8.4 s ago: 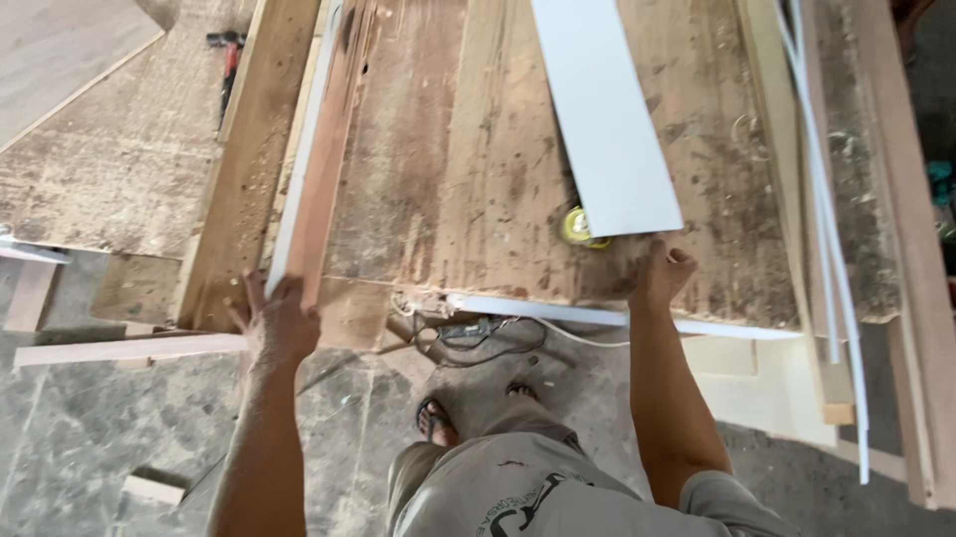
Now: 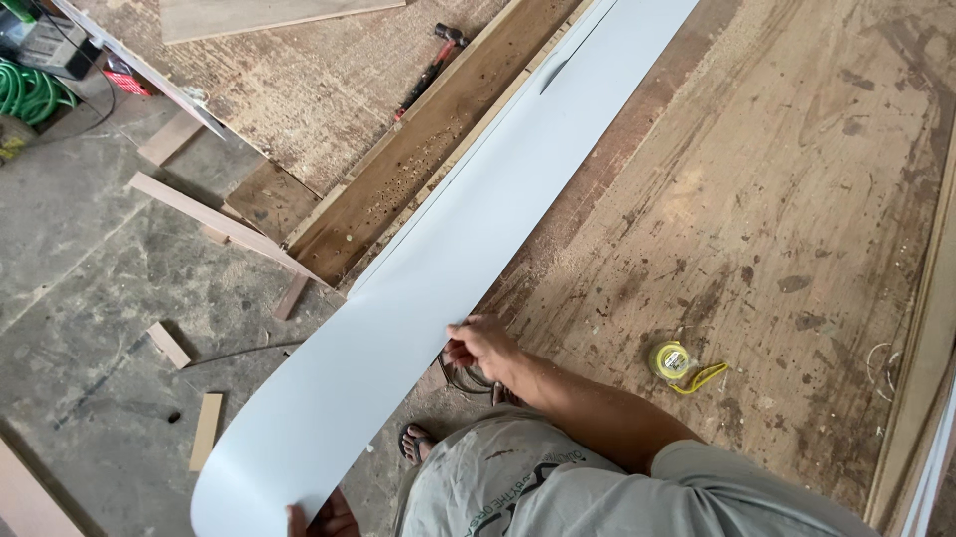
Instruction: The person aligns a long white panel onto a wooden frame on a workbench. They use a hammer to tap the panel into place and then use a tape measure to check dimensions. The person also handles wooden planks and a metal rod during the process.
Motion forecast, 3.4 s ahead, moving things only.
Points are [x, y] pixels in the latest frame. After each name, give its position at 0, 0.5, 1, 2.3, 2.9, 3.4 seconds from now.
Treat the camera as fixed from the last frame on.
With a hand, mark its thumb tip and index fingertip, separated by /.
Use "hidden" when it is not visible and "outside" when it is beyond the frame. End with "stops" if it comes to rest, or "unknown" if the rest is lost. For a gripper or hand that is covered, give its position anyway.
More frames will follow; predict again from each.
long white laminate panel: [441, 257] [427, 288] [437, 275] [555, 144] [581, 102] [612, 59]
right hand: [452, 332]/[454, 338] [538, 222]/[532, 231] [453, 344]/[457, 358] [490, 287]/[493, 302] [536, 220]/[533, 227] [583, 150]/[581, 153]

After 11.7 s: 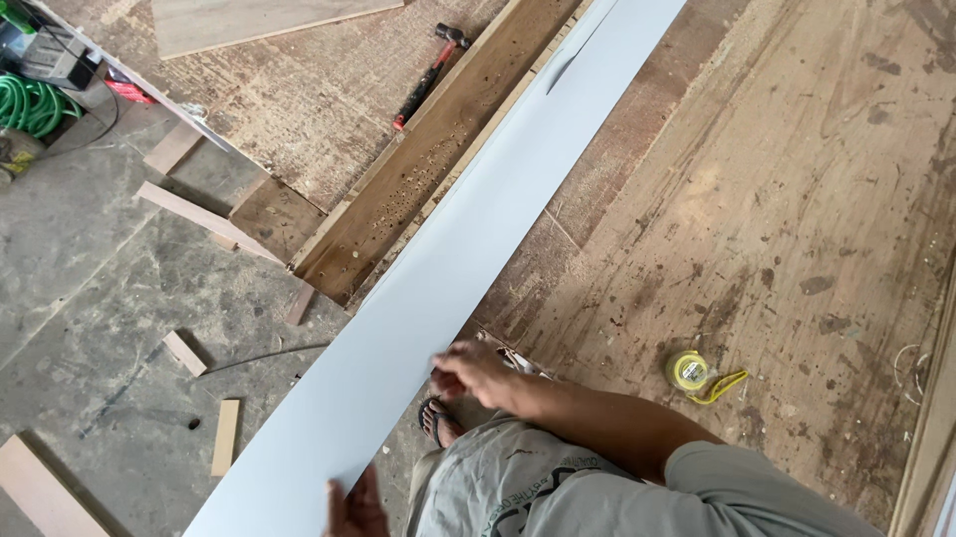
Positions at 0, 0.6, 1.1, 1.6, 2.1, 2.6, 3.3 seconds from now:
long white laminate panel: [448, 268] [492, 211] [524, 167] [560, 127] [576, 110] [588, 87] [615, 50]
left hand: [344, 476]/[331, 455] [348, 457]/[354, 456] [407, 372]/[415, 378] [465, 296]/[465, 303] [492, 266]/[494, 271] [451, 328]/[460, 334] [419, 349]/[430, 353]
right hand: [437, 359]/[437, 367] [502, 267]/[499, 272] [516, 253]/[513, 262] [480, 288]/[484, 304] [510, 245]/[512, 260] [541, 203]/[538, 211] [590, 131]/[587, 135]

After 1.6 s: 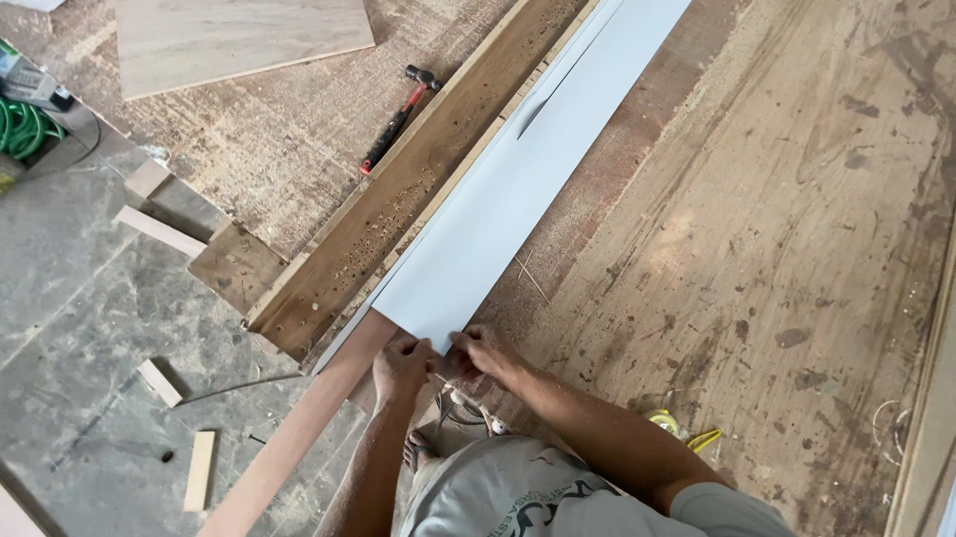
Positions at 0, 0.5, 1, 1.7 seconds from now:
long white laminate panel: [526, 176] [544, 155] [556, 134] [583, 97]
left hand: [426, 350]/[428, 356] [454, 320]/[458, 323] [410, 386]/[420, 391] [378, 405]/[391, 408]
right hand: [445, 338]/[449, 354] [477, 292]/[480, 306] [509, 249]/[506, 257] [560, 176]/[557, 180]

